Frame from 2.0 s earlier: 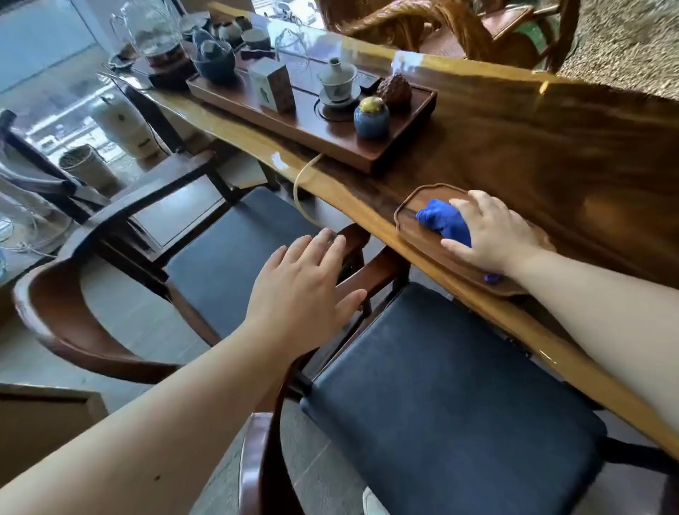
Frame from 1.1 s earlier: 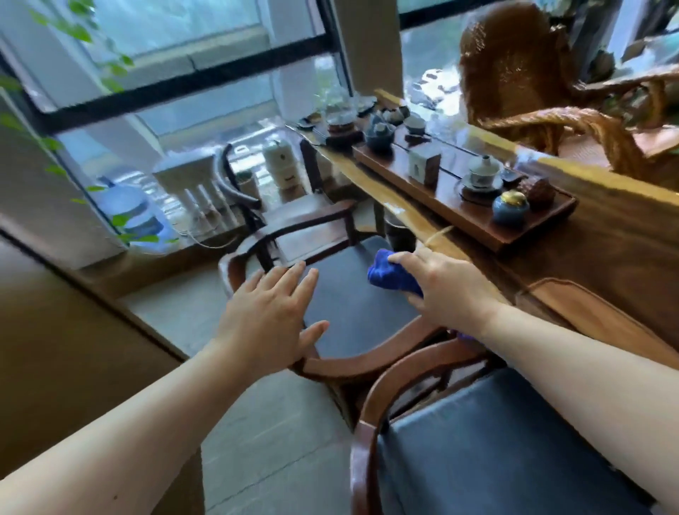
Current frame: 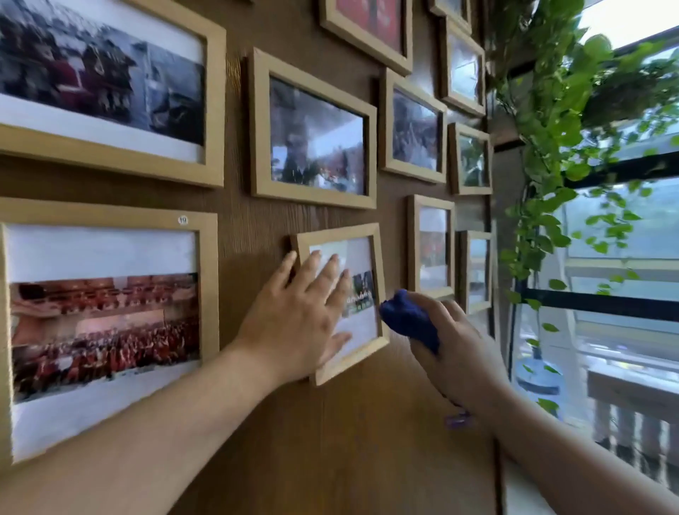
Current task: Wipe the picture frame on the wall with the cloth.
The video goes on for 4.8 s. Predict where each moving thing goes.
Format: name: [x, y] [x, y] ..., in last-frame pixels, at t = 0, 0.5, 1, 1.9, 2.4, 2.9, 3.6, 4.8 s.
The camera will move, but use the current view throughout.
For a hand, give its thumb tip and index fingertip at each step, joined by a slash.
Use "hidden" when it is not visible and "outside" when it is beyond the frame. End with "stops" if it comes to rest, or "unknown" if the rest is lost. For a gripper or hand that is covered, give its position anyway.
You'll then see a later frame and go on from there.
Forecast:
blue cloth: [407, 319] [330, 269] [352, 267] [377, 316] [351, 348] [391, 305] [290, 113] [359, 165]
left hand: [348, 333]/[336, 275] [329, 296]/[318, 223] [325, 298]/[317, 224] [326, 299]/[315, 224] [325, 299]/[316, 226] [328, 282]/[321, 219] [301, 184]/[264, 93] [295, 189]/[265, 93]
right hand: [411, 340]/[408, 296] [330, 288]/[328, 260] [350, 285]/[350, 261] [384, 334]/[378, 320] [359, 362]/[347, 346] [394, 325]/[390, 302] [298, 131]/[289, 92] [360, 181]/[358, 154]

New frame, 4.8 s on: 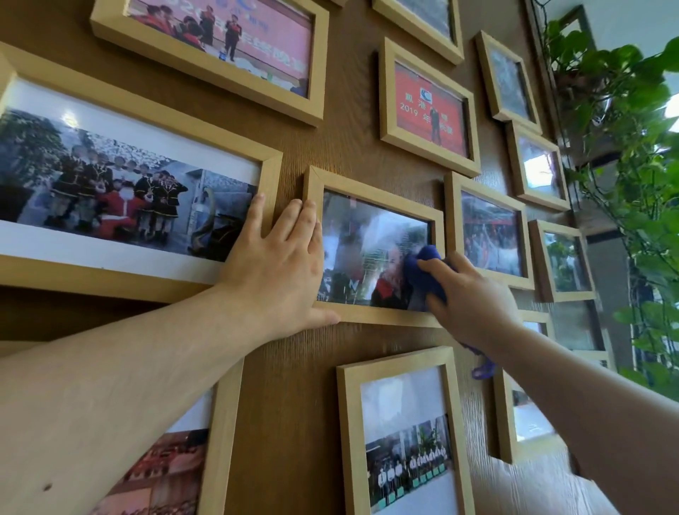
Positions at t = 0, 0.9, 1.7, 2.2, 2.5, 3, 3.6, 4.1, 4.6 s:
blue cloth: [424, 274] [420, 267] [101, 116] [8, 206] [98, 129] [126, 163] [192, 162] [212, 191] [210, 265]
left hand: [346, 309]/[318, 205] [342, 306]/[310, 199] [13, 263]/outside [26, 269]/outside [27, 270]/outside [22, 270]/outside [14, 270]/outside [15, 270]/outside [17, 272]/outside
right hand: [427, 294]/[423, 262] [428, 290]/[418, 256] [117, 153]/[98, 93] [17, 254]/[2, 201] [110, 161]/[91, 109] [140, 188]/[121, 145] [201, 187]/[187, 137] [220, 215]/[208, 169] [219, 292]/[203, 247]

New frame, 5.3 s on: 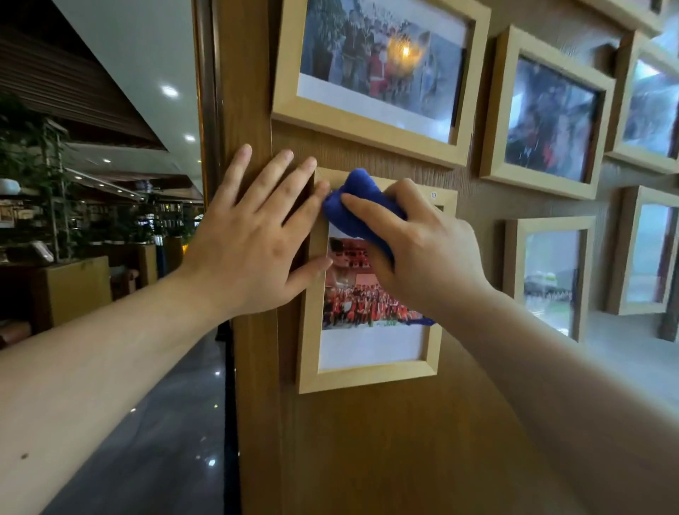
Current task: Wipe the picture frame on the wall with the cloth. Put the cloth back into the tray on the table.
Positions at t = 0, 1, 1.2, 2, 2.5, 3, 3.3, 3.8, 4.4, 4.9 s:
blue cloth: [356, 206] [420, 257] [361, 249] [390, 300] [347, 336] [424, 335] [423, 319] [568, 298] outside hidden
left hand: [329, 253]/[315, 178] [329, 251]/[314, 181] [326, 249]/[315, 180] [325, 246]/[315, 179] [325, 249]/[318, 182] [325, 248]/[318, 181] [329, 252]/[323, 187] [503, 326]/[504, 255] outside unknown
right hand: [368, 237]/[352, 199] [425, 285]/[414, 250] [375, 277]/[358, 243] [415, 323]/[381, 300] [379, 352]/[341, 337] [459, 352]/[429, 343] [465, 341]/[423, 319] [607, 323]/[563, 294] outside unknown

